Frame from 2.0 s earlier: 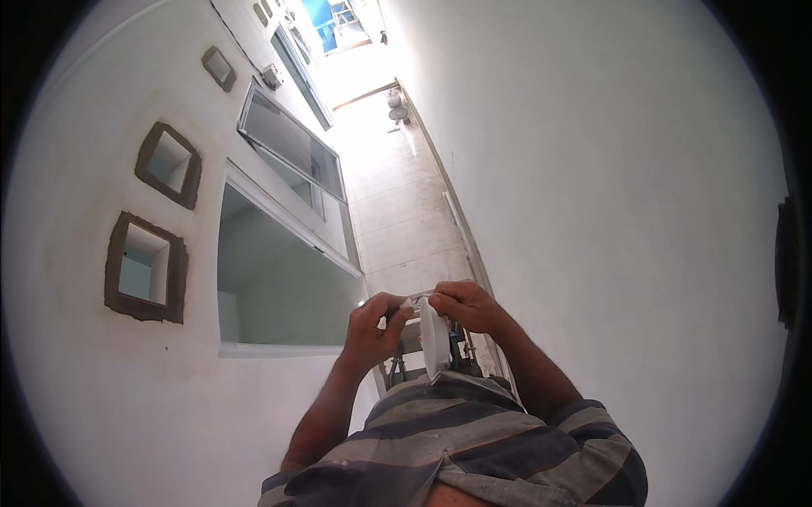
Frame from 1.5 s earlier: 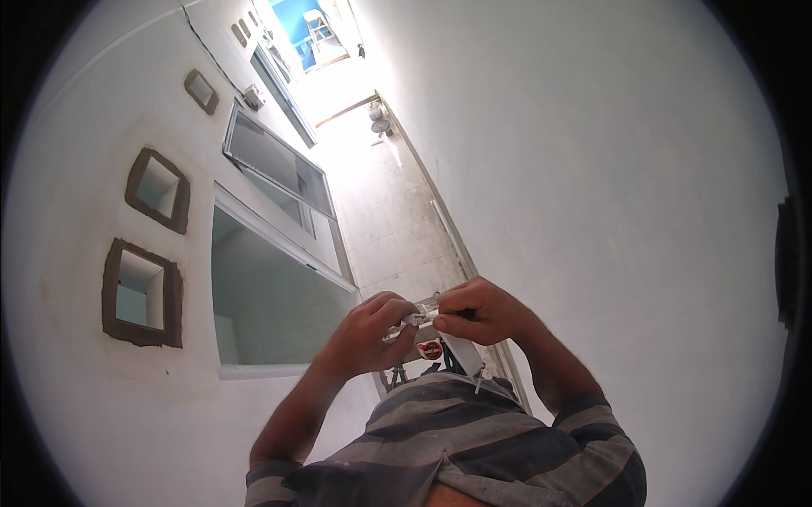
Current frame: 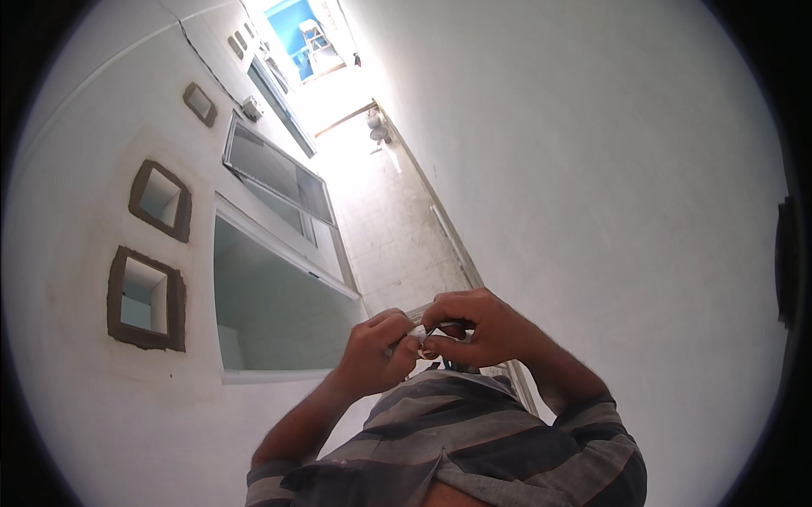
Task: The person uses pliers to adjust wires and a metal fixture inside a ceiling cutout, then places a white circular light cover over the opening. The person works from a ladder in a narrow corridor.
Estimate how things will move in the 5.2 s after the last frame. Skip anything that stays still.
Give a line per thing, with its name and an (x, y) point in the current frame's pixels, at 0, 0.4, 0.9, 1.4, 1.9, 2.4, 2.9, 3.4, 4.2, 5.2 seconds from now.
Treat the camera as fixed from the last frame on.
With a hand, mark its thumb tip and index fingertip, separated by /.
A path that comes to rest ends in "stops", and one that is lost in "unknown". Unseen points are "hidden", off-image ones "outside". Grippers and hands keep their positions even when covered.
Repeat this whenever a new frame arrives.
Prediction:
white round LED downlight: (420, 336) (419, 349) (427, 342) (425, 357) (430, 327) (427, 337) (424, 347) (419, 331) (415, 329) (485, 290)
left hand: (413, 340)/(406, 339) (417, 356)/(410, 348) (422, 358)/(415, 348) (424, 369)/(420, 356) (423, 366)/(419, 349) (426, 366)/(420, 360) (418, 347)/(421, 358) (414, 344)/(408, 328) (413, 356)/(416, 336) (436, 331)/(416, 256)
right hand: (431, 344)/(431, 332) (436, 354)/(435, 348) (440, 350)/(443, 350) (442, 356)/(445, 352) (439, 355)/(446, 350) (450, 364)/(456, 361) (443, 353)/(444, 349) (434, 346)/(429, 338) (430, 350)/(432, 341) (497, 246)/(491, 250)

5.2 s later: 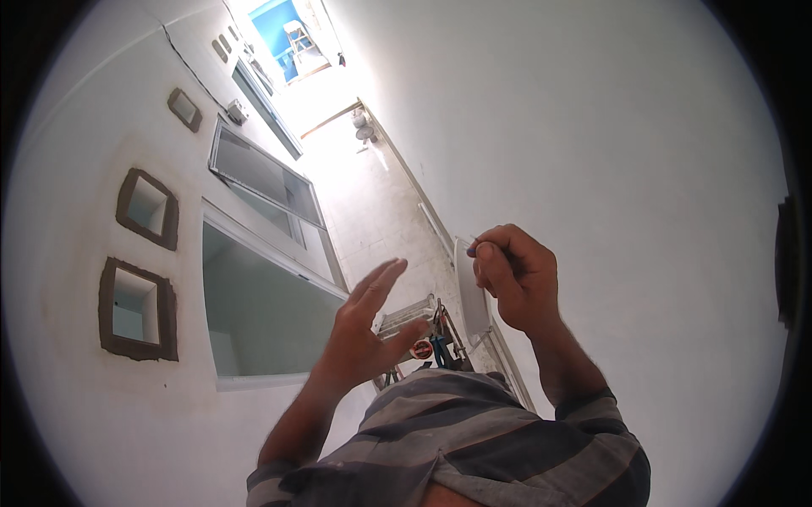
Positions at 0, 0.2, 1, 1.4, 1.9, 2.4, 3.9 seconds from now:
white round LED downlight: (471, 293) (442, 309) (349, 290) (346, 303) (189, 157) hidden hidden
left hand: (423, 335)/(399, 260) (448, 366)/(412, 270) (335, 287)/(333, 281) (304, 296)/(320, 283) (121, 253)/(127, 214) unknown
right hand: (482, 247)/(476, 251) (476, 231)/(463, 240) (389, 297)/(378, 278) (386, 288)/(372, 288) (280, 70)/(251, 83) unknown

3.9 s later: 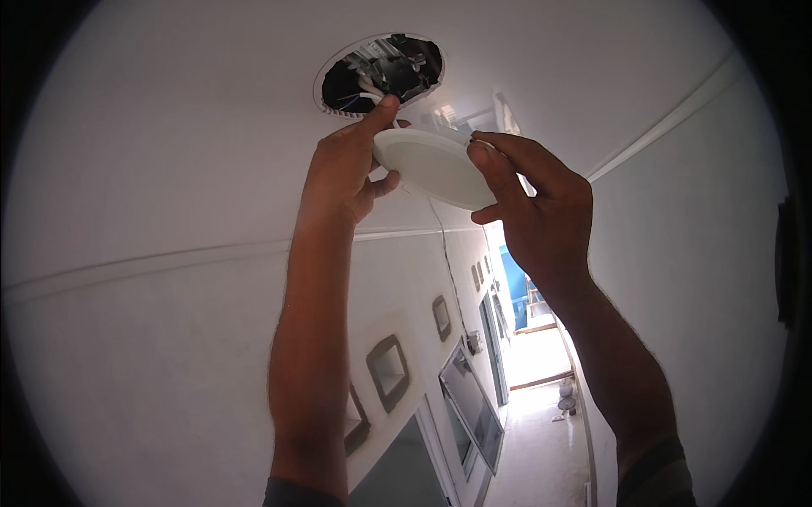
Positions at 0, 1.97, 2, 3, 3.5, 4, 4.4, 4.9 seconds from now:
white round LED downlight: (438, 167) (396, 97) (398, 96) (385, 104) (383, 97) (376, 105) (380, 104) (401, 98)
left hand: (395, 94)/(398, 123) (339, 108)/(330, 94) (338, 108)/(329, 95) (333, 114)/(325, 103) (332, 102)/(321, 88) (330, 111)/(321, 99) (331, 111)/(324, 99) (337, 108)/(332, 91)
right hand: (482, 152)/(478, 138) (440, 52)/(463, 50) (439, 51)/(460, 50) (428, 48)/(430, 62) (436, 90)/(435, 59) (435, 98)/(433, 67) (436, 101)/(430, 61) (442, 95)/(435, 60)

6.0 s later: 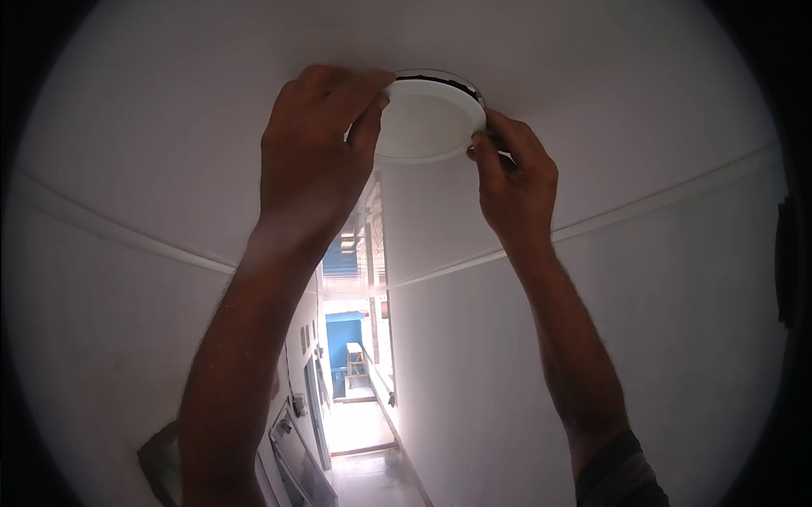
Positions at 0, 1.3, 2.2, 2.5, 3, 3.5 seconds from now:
white round LED downlight: (422, 122) (408, 110) (366, 109) stops
left hand: (374, 99)/(386, 77) (346, 126)/(334, 124) outside outside outside outside
right hand: (477, 133)/(478, 115) (481, 123)/(488, 122) outside unknown

